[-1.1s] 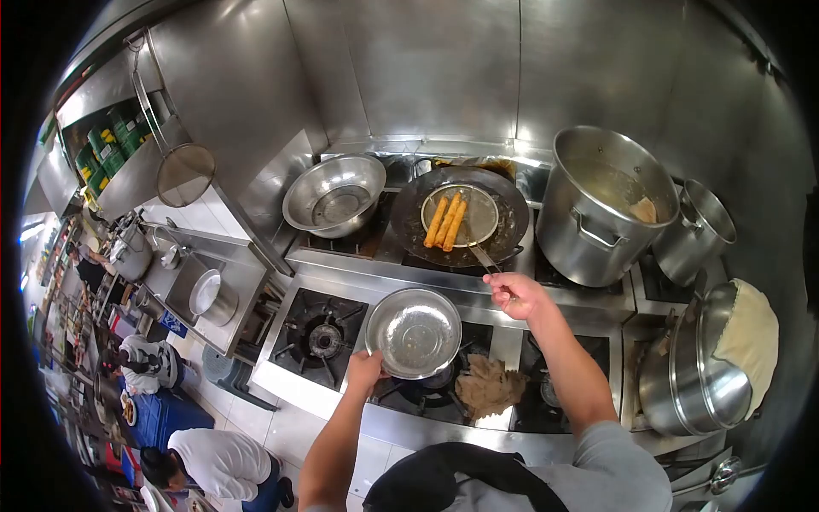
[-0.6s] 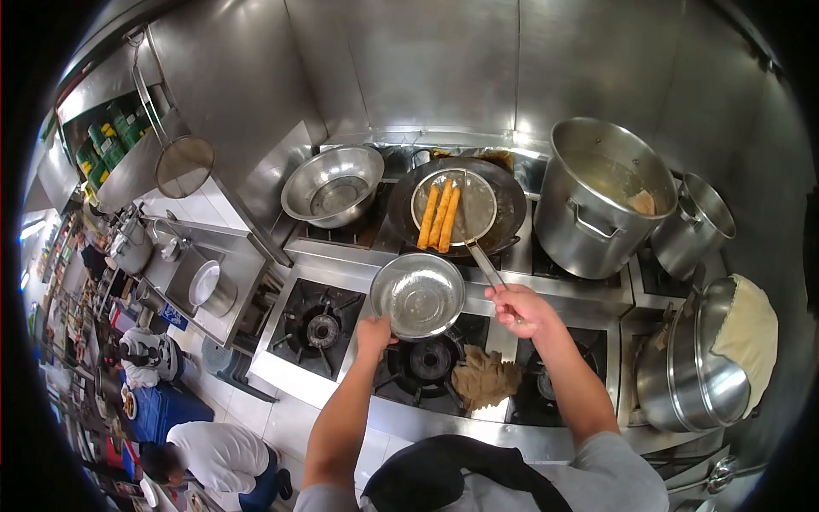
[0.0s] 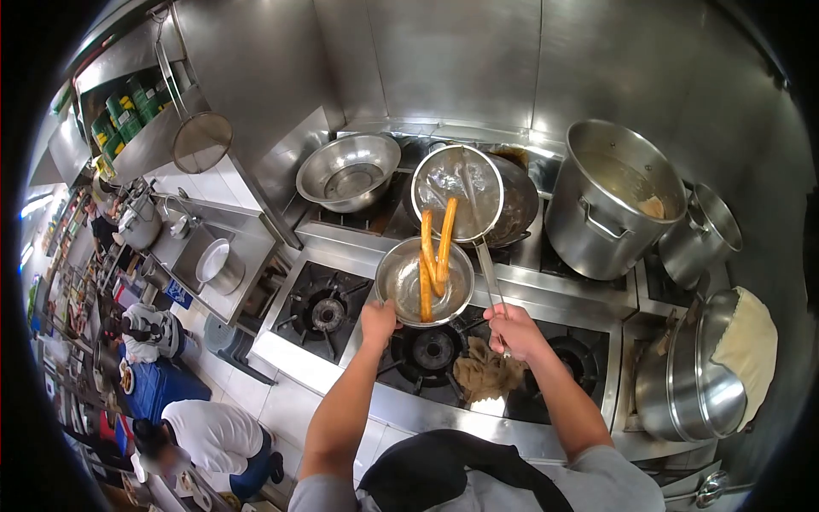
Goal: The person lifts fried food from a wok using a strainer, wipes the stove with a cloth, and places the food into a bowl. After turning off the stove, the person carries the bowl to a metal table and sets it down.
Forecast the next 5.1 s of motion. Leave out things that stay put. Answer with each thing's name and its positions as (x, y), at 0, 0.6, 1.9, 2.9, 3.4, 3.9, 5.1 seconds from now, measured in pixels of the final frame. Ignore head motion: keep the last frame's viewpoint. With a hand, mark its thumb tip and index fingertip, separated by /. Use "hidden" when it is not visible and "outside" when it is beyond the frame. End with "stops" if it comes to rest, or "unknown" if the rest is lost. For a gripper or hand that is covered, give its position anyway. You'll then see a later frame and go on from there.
long-handled mesh strainer: (458, 196) (474, 207) hidden (466, 208) stops
small steel bowl: (424, 282) (394, 320) hidden hidden hidden hidden hidden
bunch of fried spring rolls: (434, 259) (400, 314) hidden hidden hidden hidden hidden
crumpled tan cloth: (486, 371) (486, 371) (486, 371) (486, 371) (486, 371) (485, 367) (430, 290)
left hand: (392, 303)/(393, 311) (363, 345)/(366, 349) unknown
right hand: (494, 326)/(488, 319) (497, 268)/(490, 268) (415, 453)/(421, 452) unknown

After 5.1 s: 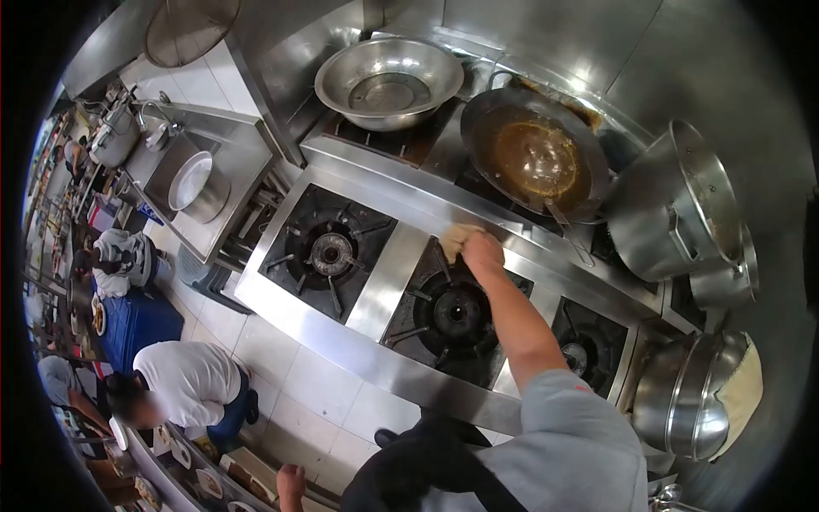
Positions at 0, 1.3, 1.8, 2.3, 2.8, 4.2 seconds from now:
left hand: (300, 469)/(297, 471) (314, 480)/(312, 480) outside outside outside outside
right hand: (472, 243)/(472, 243) (541, 314)/(534, 323) (312, 402)/(310, 395) outside outside outside

